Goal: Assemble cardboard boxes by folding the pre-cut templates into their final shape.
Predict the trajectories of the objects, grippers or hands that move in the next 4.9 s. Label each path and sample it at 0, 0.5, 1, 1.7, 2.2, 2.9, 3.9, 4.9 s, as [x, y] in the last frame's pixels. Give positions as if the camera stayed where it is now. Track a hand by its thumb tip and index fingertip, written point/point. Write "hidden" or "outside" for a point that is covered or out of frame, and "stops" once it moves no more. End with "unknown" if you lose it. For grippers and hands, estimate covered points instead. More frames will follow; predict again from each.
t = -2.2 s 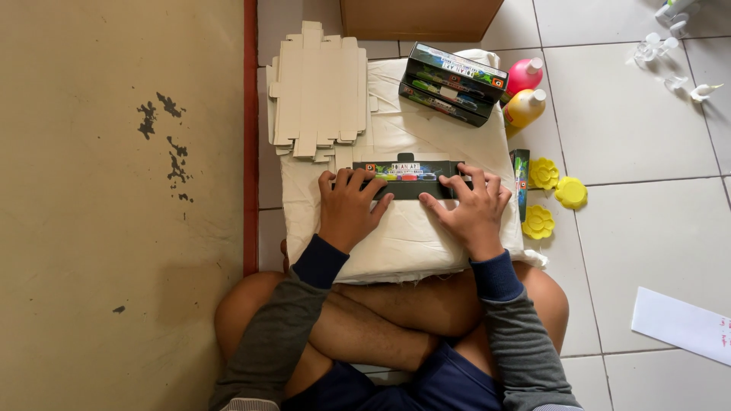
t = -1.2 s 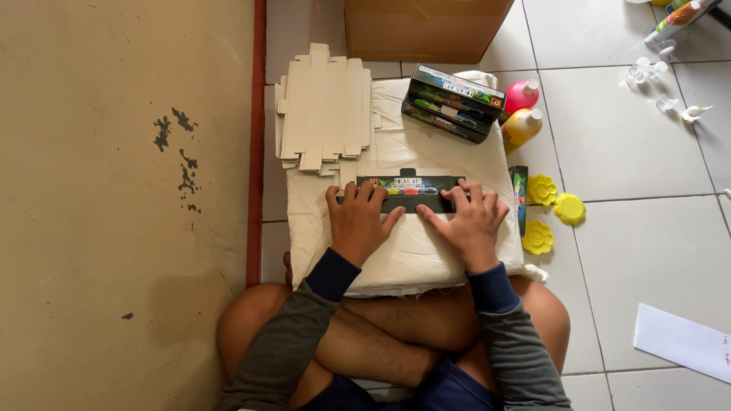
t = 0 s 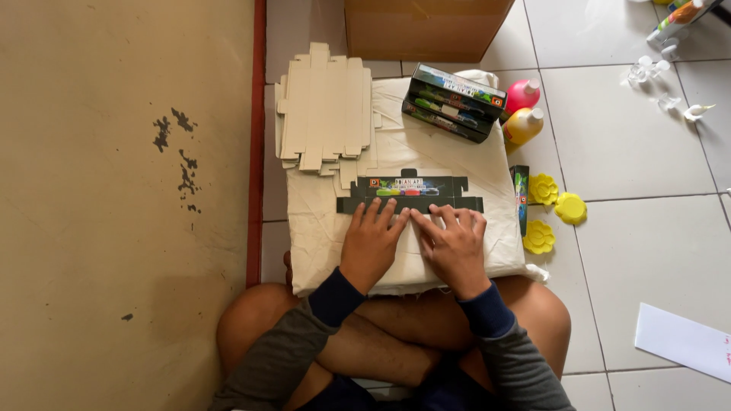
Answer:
left hand: [393, 227]/[407, 212] [374, 225]/[384, 216] [359, 222]/[364, 219] [361, 220]/[363, 200] [363, 217]/[368, 213] [362, 208]/[348, 172] [402, 215]/[393, 197] [393, 213]/[384, 193]
right hand: [422, 230]/[412, 213] [439, 226]/[427, 218] [463, 221]/[455, 216] [449, 222]/[467, 208] [454, 227]/[455, 198] [457, 209]/[502, 152] [419, 214]/[438, 184] [427, 211]/[453, 181]

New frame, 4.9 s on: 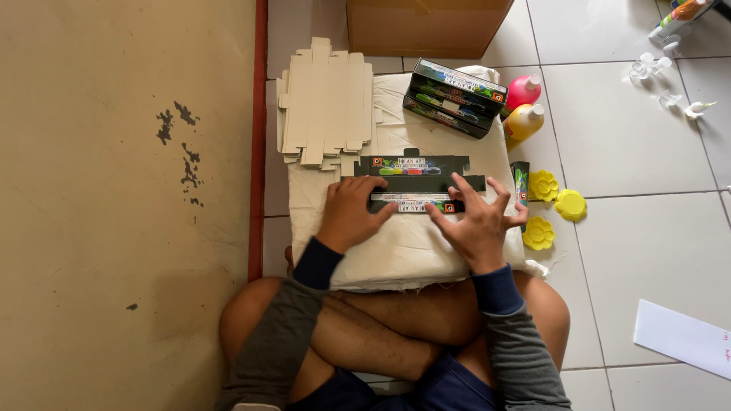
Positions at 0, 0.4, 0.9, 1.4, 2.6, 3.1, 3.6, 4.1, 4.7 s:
black printed cardboard box template with white inside: [412, 184] [413, 184] [412, 185] [413, 185] [411, 184] [419, 192] [416, 205] [416, 221] [417, 228]
left hand: [395, 207]/[386, 186] [395, 210]/[391, 184] [368, 212]/[378, 194] [399, 210]/[392, 187] [374, 209]/[348, 159] [367, 212]/[357, 155] [373, 231]/[370, 225] [373, 230]/[382, 229] [387, 240]/[388, 219]
right hand: [429, 204]/[454, 175] [426, 209]/[449, 171] [451, 207]/[455, 177] [425, 208]/[444, 175] [451, 211]/[476, 164] [459, 213]/[484, 176] [457, 209]/[500, 158] [467, 254]/[449, 223] [435, 211]/[436, 191]

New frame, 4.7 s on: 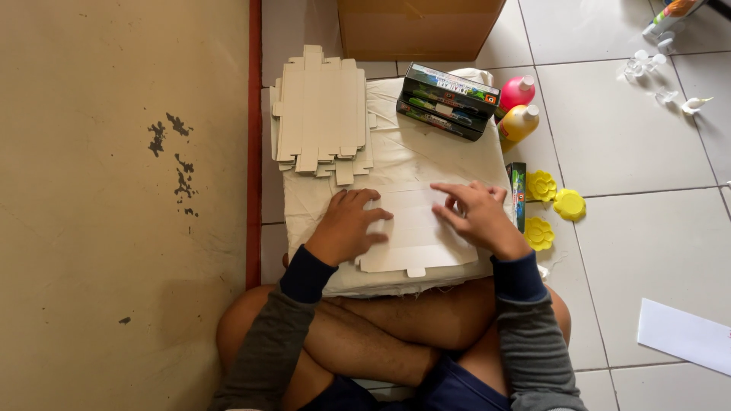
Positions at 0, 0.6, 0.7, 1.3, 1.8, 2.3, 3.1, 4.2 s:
black printed cardboard box template with white inside: [413, 228] [413, 231] [412, 230] [413, 227] [410, 227] [411, 226] [425, 211] [427, 237]
left hand: [385, 241]/[385, 221] [392, 205]/[397, 198] [393, 207]/[400, 195] [390, 211]/[389, 191] [390, 213]/[389, 192] [376, 208]/[379, 183] [380, 229]/[376, 224] [382, 209]/[378, 189]
right hand: [430, 210]/[431, 190] [427, 204]/[428, 199] [420, 211]/[419, 195] [430, 202]/[426, 190] [424, 203]/[420, 191] [433, 203]/[439, 181] [445, 196]/[473, 169] [443, 214]/[456, 174]

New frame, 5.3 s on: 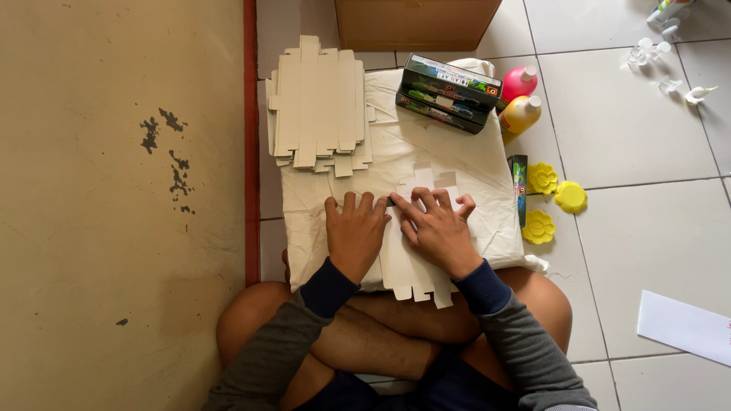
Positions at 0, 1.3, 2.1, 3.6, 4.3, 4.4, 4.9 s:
black printed cardboard box template with white inside: [418, 237] [411, 212] [407, 216] [417, 229] stops
left hand: [389, 214]/[382, 200] [385, 182]/[388, 165] [383, 190]/[381, 167] [397, 201]/[404, 180] [405, 201]/[398, 178] stops
right hand: [408, 217]/[393, 197] [408, 193]/[395, 162] [410, 192]/[400, 168] [408, 204]/[411, 181] [411, 204]/[417, 177] [410, 204]/[417, 177] [410, 204]/[411, 179]

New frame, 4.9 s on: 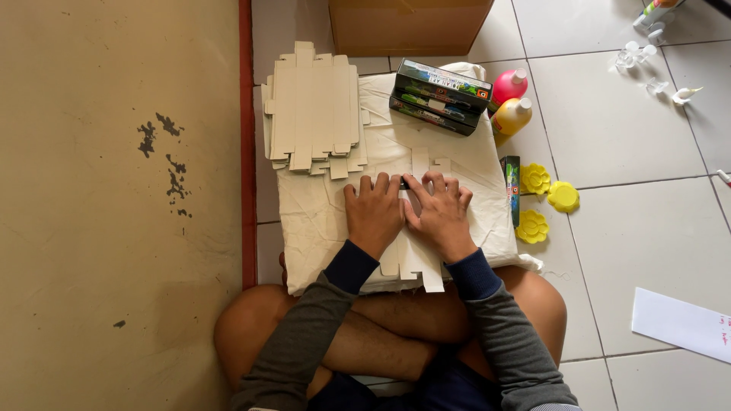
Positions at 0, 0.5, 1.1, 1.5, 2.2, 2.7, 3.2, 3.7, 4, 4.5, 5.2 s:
right hand: [407, 203]/[406, 178] [406, 203]/[406, 176] [406, 202]/[417, 176] [409, 203]/[427, 168] [415, 188]/[434, 165] [420, 213]/[418, 189] [415, 206]/[415, 180] [415, 206]/[417, 178] [417, 206]/[414, 181] [417, 205]/[415, 177] [419, 204]/[427, 175]

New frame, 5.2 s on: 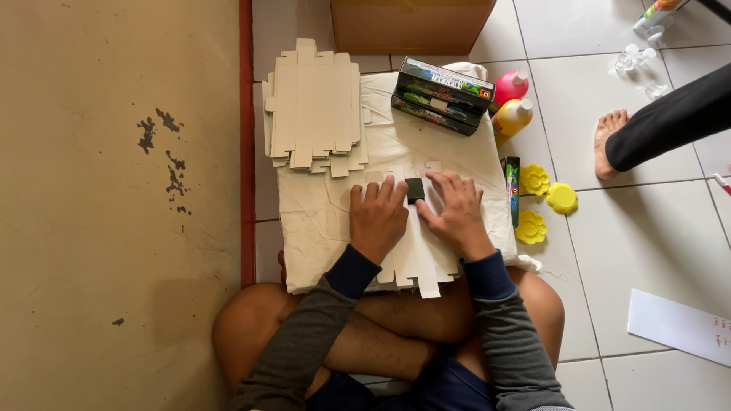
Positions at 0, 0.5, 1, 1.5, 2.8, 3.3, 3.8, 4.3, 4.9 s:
left hand: [398, 204]/[402, 186] [407, 204]/[408, 182] [409, 201]/[404, 188] [414, 208]/[416, 187] [412, 209]/[410, 185] [410, 209]/[409, 185] [408, 209]/[408, 185] [404, 207]/[410, 184] [390, 219]/[377, 205]
right hand: [418, 203]/[426, 174] [435, 196]/[448, 164] [424, 198]/[426, 190] [424, 195]/[422, 185] [422, 191]/[425, 184] [420, 193]/[419, 185] [424, 191]/[439, 183] [432, 191]/[441, 188] [450, 217]/[444, 204]

